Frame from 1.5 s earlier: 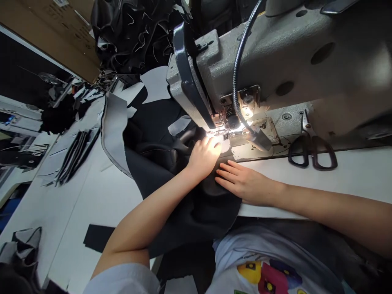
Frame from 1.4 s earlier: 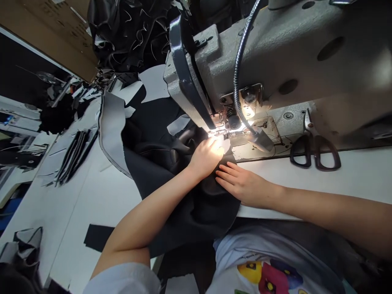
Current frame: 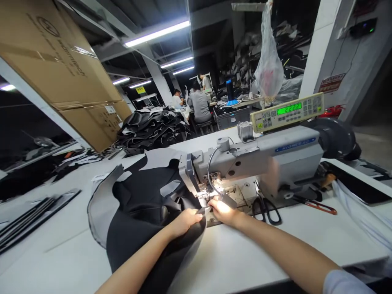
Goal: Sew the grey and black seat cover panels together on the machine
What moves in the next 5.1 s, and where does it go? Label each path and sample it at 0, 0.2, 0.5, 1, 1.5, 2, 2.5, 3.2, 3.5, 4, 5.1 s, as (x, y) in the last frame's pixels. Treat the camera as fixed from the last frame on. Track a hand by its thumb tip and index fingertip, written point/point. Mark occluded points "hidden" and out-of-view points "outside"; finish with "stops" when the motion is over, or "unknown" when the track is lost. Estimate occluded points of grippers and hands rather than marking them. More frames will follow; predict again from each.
grey and black seat cover: (150, 211) (147, 212) (146, 214) (148, 214) (152, 218) (156, 216) (155, 214) (158, 213) (157, 217) (154, 211) (142, 272)
right hand: (212, 207)/(209, 209) (213, 206)/(208, 208) (213, 206)/(208, 209) (212, 206)/(208, 209) (204, 207)/(209, 211) (212, 221)/(208, 217) (212, 221)/(204, 212) (212, 222)/(205, 214) (211, 220)/(206, 213) (212, 220)/(206, 211) (175, 229)/(182, 225)

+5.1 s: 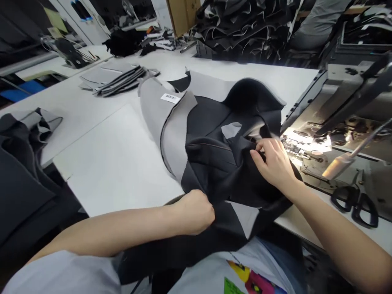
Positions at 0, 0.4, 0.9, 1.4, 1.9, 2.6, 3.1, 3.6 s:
grey and black seat cover: (211, 159) (189, 150) (192, 145) (195, 142) (207, 154) (179, 109) (193, 151) (205, 142)
left hand: (204, 220)/(201, 219) (249, 217)/(233, 217) (251, 185)/(248, 203) (254, 187)/(251, 201) (226, 102)/(224, 84) (175, 177)/(183, 178) (218, 195)/(209, 199) (270, 159)/(267, 156)
right hand: (251, 150)/(254, 152) (228, 154)/(241, 153) (241, 145)/(245, 156) (243, 143)/(244, 153) (249, 142)/(246, 151) unknown

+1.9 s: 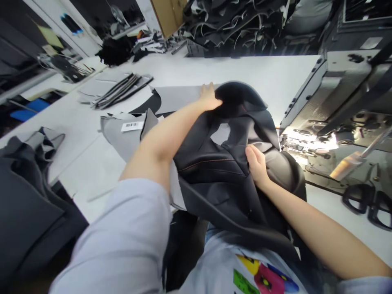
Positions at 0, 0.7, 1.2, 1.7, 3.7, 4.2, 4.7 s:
grey and black seat cover: (205, 159) (162, 123) (186, 163) (200, 149) (212, 156) (210, 152) (195, 156)
left hand: (220, 102)/(216, 83) (164, 199)/(175, 196) (215, 210)/(206, 212) (272, 160)/(269, 156) (269, 166)/(276, 159) (276, 159)/(281, 157) (242, 186)/(267, 175)

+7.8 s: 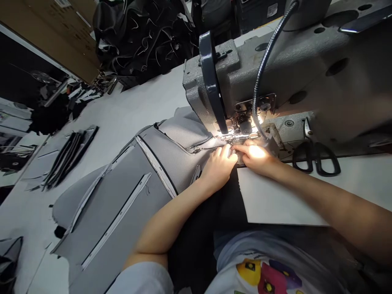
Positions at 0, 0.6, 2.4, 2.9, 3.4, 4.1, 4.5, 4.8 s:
grey and black seat cover: (153, 180) (152, 180) (173, 187) (162, 185) (151, 183) (160, 178) stops
left hand: (224, 163)/(232, 157) (224, 163)/(233, 157) (245, 209)/(249, 182) (215, 184)/(221, 165) (213, 168)/(218, 150) (224, 166)/(229, 148) (224, 167)/(230, 150) (223, 167)/(226, 149)
right hand: (243, 152)/(232, 147) (241, 151)/(231, 147) (209, 204)/(196, 188) (239, 224)/(215, 200) (226, 177)/(218, 169) (233, 180)/(227, 173) stops

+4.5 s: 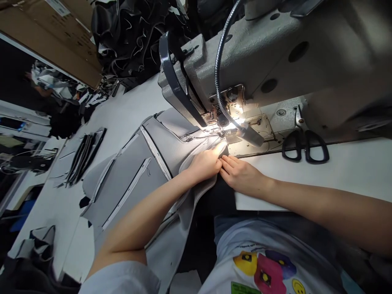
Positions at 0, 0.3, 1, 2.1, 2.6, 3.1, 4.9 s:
left hand: (216, 159)/(223, 143) (216, 160)/(219, 142) (207, 158)/(222, 143) (214, 160)/(223, 139) unknown
right hand: (224, 171)/(219, 165) (224, 172)/(219, 165) (225, 171)/(219, 169) (225, 190)/(209, 181) (224, 189)/(211, 180) (208, 199)/(209, 198) (217, 215)/(220, 212)

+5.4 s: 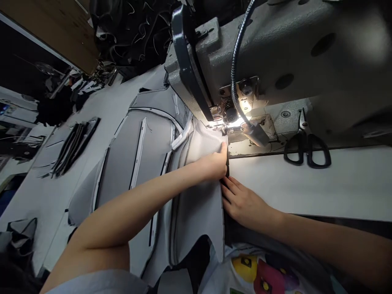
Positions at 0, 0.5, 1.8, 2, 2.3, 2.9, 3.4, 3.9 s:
grey and black seat cover: (156, 163) (154, 158) (153, 149) (153, 145) (154, 136) (153, 121) (148, 119) (141, 125)
right hand: (224, 202)/(216, 193) (220, 200)/(212, 192) (226, 196)/(217, 192) (229, 188)/(219, 181) (230, 184)/(222, 178) (226, 171)/(219, 161) (227, 171)/(218, 162) (226, 173)/(216, 163)

